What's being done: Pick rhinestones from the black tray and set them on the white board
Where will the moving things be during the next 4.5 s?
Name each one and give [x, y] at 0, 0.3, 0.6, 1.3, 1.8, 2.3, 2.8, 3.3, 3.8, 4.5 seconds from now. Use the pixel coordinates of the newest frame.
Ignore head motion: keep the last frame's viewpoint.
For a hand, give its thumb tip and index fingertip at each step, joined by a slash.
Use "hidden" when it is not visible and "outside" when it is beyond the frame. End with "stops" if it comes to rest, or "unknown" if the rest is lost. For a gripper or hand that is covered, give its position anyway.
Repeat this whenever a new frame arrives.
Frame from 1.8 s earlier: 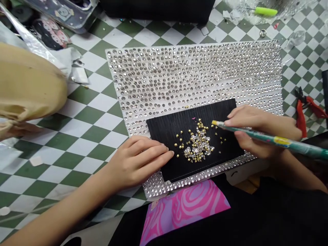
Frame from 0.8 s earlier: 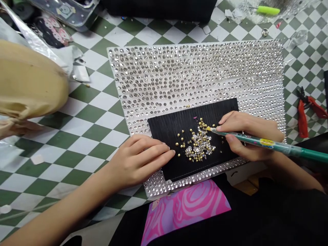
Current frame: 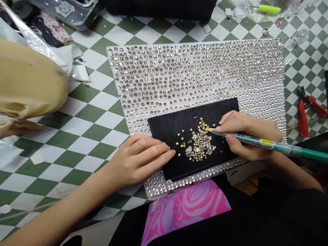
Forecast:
green rhinestone picker pen: [270, 144] [265, 144] [270, 142] [288, 95] [287, 98] [289, 101] [292, 98] [298, 127] [266, 142] [302, 112]
right hand: [224, 136]/[217, 136] [222, 137]/[214, 136] [224, 135]/[217, 134] [257, 88]/[250, 85] [251, 91]/[245, 88] [251, 94]/[244, 92] [258, 88]/[254, 83] [251, 122]/[251, 113] [224, 136]/[220, 134] [260, 109]/[265, 100]

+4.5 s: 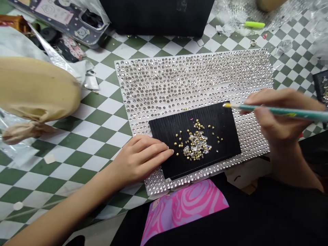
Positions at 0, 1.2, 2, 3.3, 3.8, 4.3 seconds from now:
green rhinestone picker pen: [281, 111] [282, 91] [253, 137] [279, 93] [278, 95] [270, 132]
right hand: [248, 110]/[249, 102] [251, 90]/[248, 88] [219, 136]/[213, 137] [252, 91]/[247, 89] [250, 92]/[243, 90] [237, 130]/[231, 128]

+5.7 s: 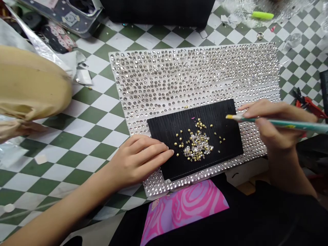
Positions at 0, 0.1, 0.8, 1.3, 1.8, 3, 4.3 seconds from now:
green rhinestone picker pen: [281, 124] [282, 120] [287, 97] [289, 98] [291, 99] [276, 137] [298, 96]

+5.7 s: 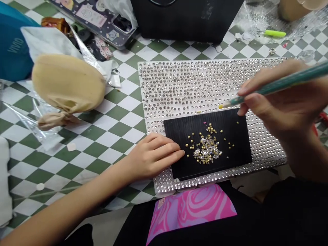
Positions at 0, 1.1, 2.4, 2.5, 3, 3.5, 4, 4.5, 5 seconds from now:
green rhinestone picker pen: [274, 87] [250, 102] [247, 100] [247, 100] [246, 100] [246, 98] [245, 99] [245, 98] [244, 97]
right hand: [238, 104]/[241, 96] [219, 109]/[213, 102] [218, 109]/[214, 107] [218, 109]/[213, 108] [217, 108]/[214, 109] [218, 108]/[213, 109] [217, 108]/[211, 106] [215, 109]/[210, 108] [216, 108]/[211, 109]

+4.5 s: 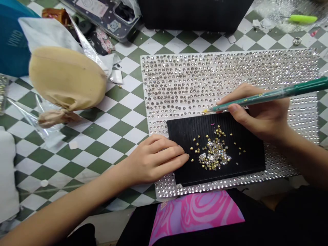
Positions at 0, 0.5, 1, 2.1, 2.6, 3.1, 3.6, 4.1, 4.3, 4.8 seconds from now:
green rhinestone picker pen: [266, 97] [265, 95] [267, 91] [265, 92] [264, 113] [244, 125] [240, 117] [234, 121] [238, 118] [233, 120]
black ridged tray: [216, 147] [216, 147] [216, 147] [216, 147] [216, 148] [217, 151] [216, 154] stops
left hand: [181, 160]/[186, 157] [181, 159]/[186, 156] [180, 160]/[185, 157] [181, 159]/[186, 157] [175, 157]/[192, 146] stops
right hand: [227, 109]/[221, 107] [228, 108]/[222, 108] [233, 102]/[225, 105] [231, 107]/[222, 107] [226, 114]/[216, 107] [223, 123]/[213, 122] [223, 121]/[213, 118] [220, 127]/[210, 122] [222, 123]/[213, 119] [219, 126]/[209, 122]

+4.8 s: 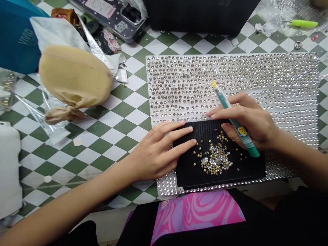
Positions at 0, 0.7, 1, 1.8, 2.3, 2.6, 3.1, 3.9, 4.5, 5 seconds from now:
green rhinestone picker pen: [235, 120] [237, 117] [235, 117] [262, 118] [262, 118] [261, 124] [259, 123] [259, 120] stops
left hand: [177, 154]/[194, 143] [178, 154]/[194, 143] [178, 155]/[194, 143] [178, 154]/[194, 143] [178, 152]/[194, 143] [169, 140]/[187, 132] [156, 125]/[168, 113] [186, 126]/[195, 118] [192, 123]/[201, 116] [191, 121]/[195, 115]
right hand: [221, 126]/[212, 121] [223, 125]/[215, 119] [222, 126]/[212, 119] [231, 119]/[217, 114] [227, 119]/[217, 119] [227, 120]/[219, 120] [226, 121]/[223, 120] stops

